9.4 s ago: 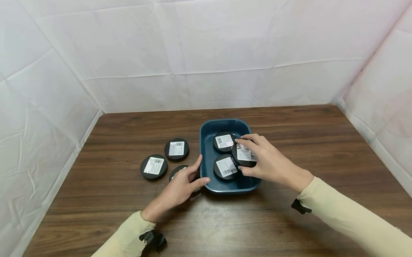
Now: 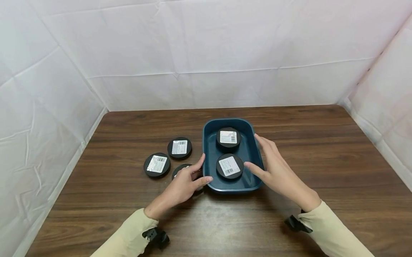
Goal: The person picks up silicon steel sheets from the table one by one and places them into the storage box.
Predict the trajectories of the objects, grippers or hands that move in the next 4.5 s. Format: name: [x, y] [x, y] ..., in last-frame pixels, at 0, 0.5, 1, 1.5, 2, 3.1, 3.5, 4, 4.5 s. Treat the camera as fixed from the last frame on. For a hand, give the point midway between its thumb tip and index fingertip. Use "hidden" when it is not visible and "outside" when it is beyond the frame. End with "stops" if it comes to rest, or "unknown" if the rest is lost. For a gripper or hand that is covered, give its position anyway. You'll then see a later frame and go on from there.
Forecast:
left hand: [210, 164] [210, 164] [210, 164] [210, 164] [210, 164] [210, 166] [210, 170] [210, 173] [206, 170]
right hand: [249, 147] [252, 153] [252, 160] [255, 162] stops

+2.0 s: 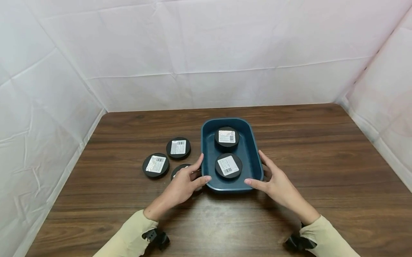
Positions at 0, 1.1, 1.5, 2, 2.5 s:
left hand: [209, 163] [209, 165] [209, 169] [209, 173] [205, 169]

